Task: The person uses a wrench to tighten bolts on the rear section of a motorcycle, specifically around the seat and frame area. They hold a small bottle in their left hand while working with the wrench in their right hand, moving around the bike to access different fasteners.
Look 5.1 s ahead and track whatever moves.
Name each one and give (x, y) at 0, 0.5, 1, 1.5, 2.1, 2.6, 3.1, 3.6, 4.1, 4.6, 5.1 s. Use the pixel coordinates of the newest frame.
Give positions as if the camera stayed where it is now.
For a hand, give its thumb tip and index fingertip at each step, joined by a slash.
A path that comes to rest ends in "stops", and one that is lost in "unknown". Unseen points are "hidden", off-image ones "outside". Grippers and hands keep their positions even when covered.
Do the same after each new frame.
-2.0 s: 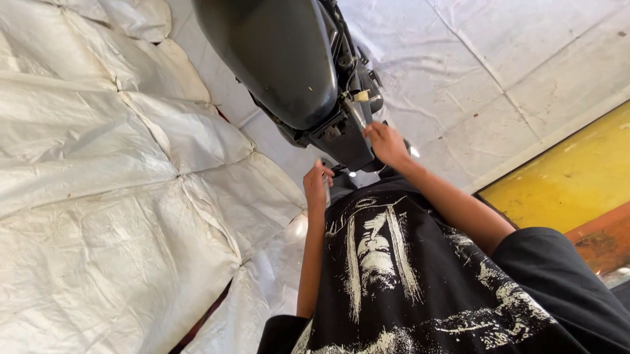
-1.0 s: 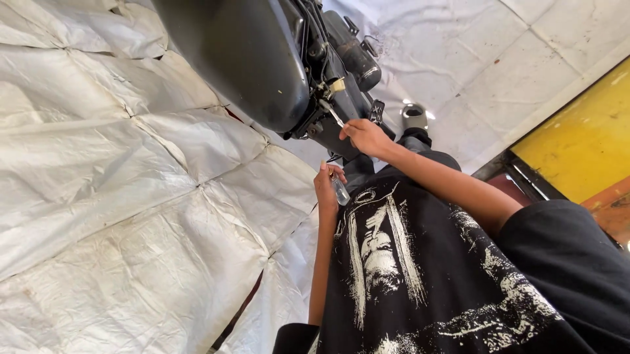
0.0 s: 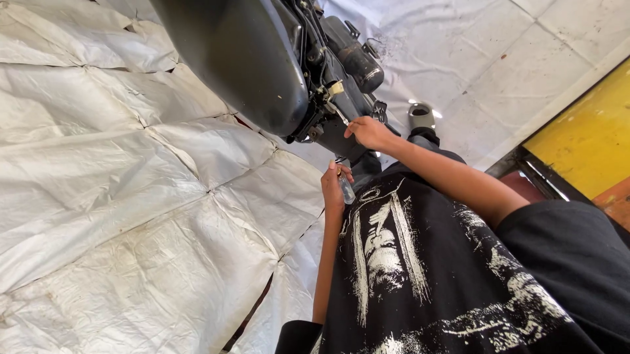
small clear spray bottle with gold cap: (345, 188) (345, 190) (331, 183) (314, 187) (297, 194) (294, 198) (283, 206) (283, 209) (285, 211) (283, 216) (287, 210)
slim silvery brush-like hand tool: (342, 116) (338, 135) (335, 120) (334, 128) (325, 139) (320, 143) (316, 141) (325, 146) (326, 147) (315, 149) (327, 142)
left hand: (331, 162)/(349, 172) (328, 165)/(347, 173) (313, 159)/(332, 167) (304, 158)/(317, 175) (287, 167)/(301, 180) (289, 181)/(299, 195) (275, 189)/(290, 201) (276, 192)/(290, 203) (277, 193)/(290, 203) (273, 197)/(287, 207) (281, 195)/(294, 205)
right hand: (353, 126)/(346, 138) (349, 143)/(345, 152) (343, 128)/(337, 140) (343, 137)/(335, 147) (330, 153)/(339, 155) (325, 157)/(334, 159) (321, 154)/(331, 156) (329, 158)/(340, 162) (332, 156)/(343, 156) (325, 156)/(330, 151) (336, 151)/(335, 145)

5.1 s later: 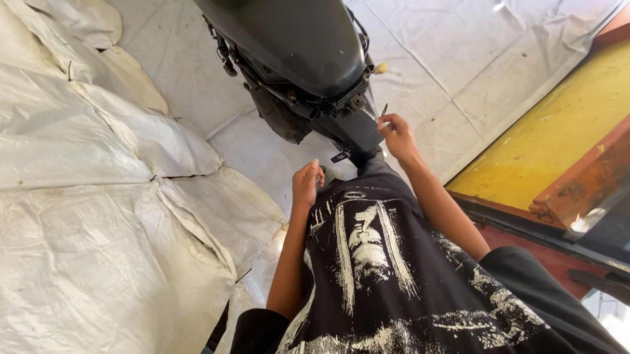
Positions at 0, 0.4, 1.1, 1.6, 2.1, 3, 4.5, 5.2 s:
small clear spray bottle with gold cap: (317, 182) (313, 189) (311, 192) (310, 192) (309, 191) (348, 149) hidden (352, 71)
slim silvery brush-like hand tool: (372, 116) (366, 119) (367, 121) (368, 120) (367, 122) (380, 110) (403, 36) (376, 33)
left hand: (316, 161)/(324, 178) (313, 164)/(321, 179) (310, 165)/(319, 180) (310, 165)/(318, 180) (309, 165)/(317, 180) (346, 124)/(354, 141) (386, 84)/(401, 97) (361, 61)/(357, 59)
right hand: (380, 126)/(378, 121) (370, 130)/(371, 124) (373, 131)/(374, 128) (374, 130)/(373, 126) (373, 131)/(371, 126) (392, 114)/(390, 112) (419, 39)/(412, 40) (388, 31)/(382, 31)

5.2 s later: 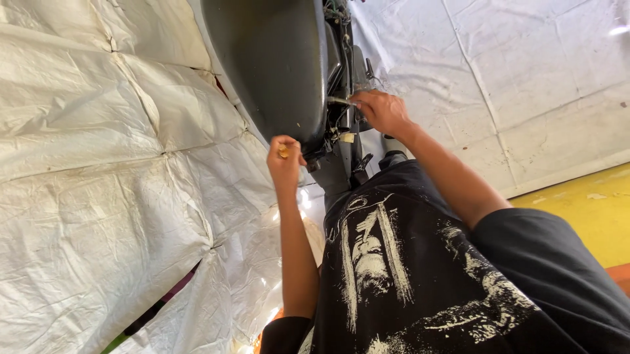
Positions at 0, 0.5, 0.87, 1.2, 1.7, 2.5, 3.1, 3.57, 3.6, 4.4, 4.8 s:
small clear spray bottle with gold cap: (285, 154) (284, 137) stops
slim silvery brush-like hand tool: (344, 101) (340, 113) (349, 107) (352, 106) (352, 99) (348, 106) (352, 124) (359, 123) (355, 127) (358, 133) (349, 131)
left hand: (298, 145)/(295, 142) (293, 136)/(296, 137) (294, 134)/(297, 138) stops
right hand: (357, 103)/(351, 99) (354, 119)/(350, 117) (367, 109)/(361, 108) (372, 106)/(366, 105) (370, 104)/(365, 102) (369, 111)/(364, 109) (371, 128)/(367, 126) (374, 129)/(371, 128) (373, 132)/(371, 132) (373, 141)/(366, 141) (363, 136)/(357, 139)

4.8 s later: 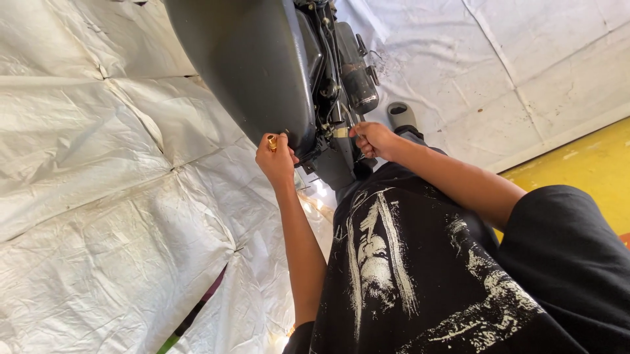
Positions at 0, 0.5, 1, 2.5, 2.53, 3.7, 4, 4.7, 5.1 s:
slim silvery brush-like hand tool: (343, 125) (340, 128) (344, 131) (347, 141) (347, 146) (339, 94) (343, 75) (342, 63) (323, 75)
left hand: (282, 138)/(287, 144) (281, 138)/(286, 145) (282, 140)/(286, 147) (283, 144)/(282, 153) (283, 145)/(281, 154) (279, 141)/(283, 149) (272, 132)/(283, 145) (326, 101)/(344, 114) (327, 106)/(346, 116)
right hand: (358, 128)/(352, 132) (352, 122)/(348, 125) (353, 123)/(350, 130) (351, 145)/(349, 148) (351, 147)/(349, 150) (354, 88)/(360, 90) (362, 64)/(364, 68) (358, 51)/(362, 57) (332, 61)/(335, 59)

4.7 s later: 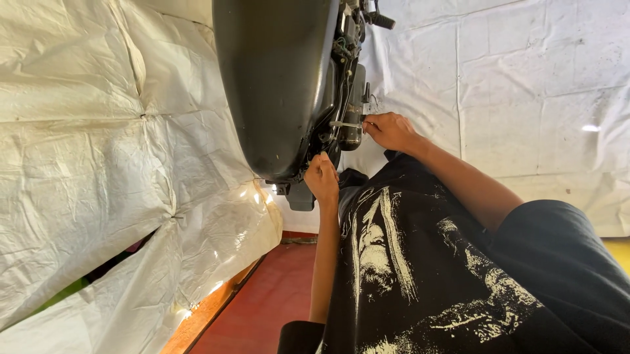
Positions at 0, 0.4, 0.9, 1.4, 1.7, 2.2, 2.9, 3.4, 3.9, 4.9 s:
slim silvery brush-like hand tool: (348, 125) (330, 127) (334, 109) (337, 117) (336, 117) (342, 95) (338, 115) (339, 106) (339, 104) (344, 77)
left hand: (324, 158)/(333, 175) (323, 163)/(334, 178) (290, 154)/(280, 133) (287, 151)/(272, 128) (287, 149)/(272, 127) (287, 151)/(276, 128) stops
right hand: (365, 125)/(366, 128) (342, 121)/(345, 120) (343, 112)/(348, 117) (350, 123)/(351, 123) (346, 125)/(346, 121) (350, 104)/(351, 108) (351, 119)/(350, 121) (353, 114)/(353, 115) (346, 107)/(350, 113) (350, 92)/(345, 100)

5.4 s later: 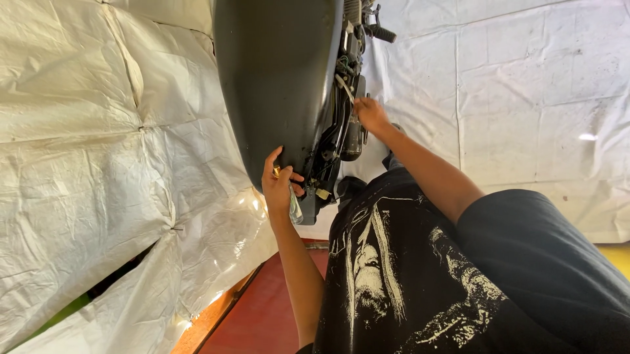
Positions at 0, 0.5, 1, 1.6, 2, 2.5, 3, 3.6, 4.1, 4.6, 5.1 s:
small clear spray bottle with gold cap: (292, 202) (295, 200) (291, 200) (293, 201) (291, 202) (286, 204) stops
slim silvery brush-like hand tool: (346, 90) (342, 87) (347, 99) (345, 113) (346, 125) (338, 145) (333, 147) (332, 152) (329, 156) (332, 145) (333, 138)
left hand: (288, 170)/(279, 149) (289, 170)/(282, 150) (286, 169)/(279, 151) (286, 170)/(279, 152) (285, 169)/(278, 154) (286, 171)/(283, 159) (283, 178)/(284, 168) (280, 175)/(281, 166) (280, 175)/(282, 168) stops
right hand: (353, 101)/(350, 116) (347, 96)/(341, 108) (355, 109)/(351, 118) (353, 127)/(350, 140) (355, 142)/(355, 150) (350, 159)/(353, 156) (341, 145)/(345, 144) (341, 156)/(345, 155) (338, 161)/(342, 162) (344, 143)/(348, 143) (343, 133)/(345, 132)

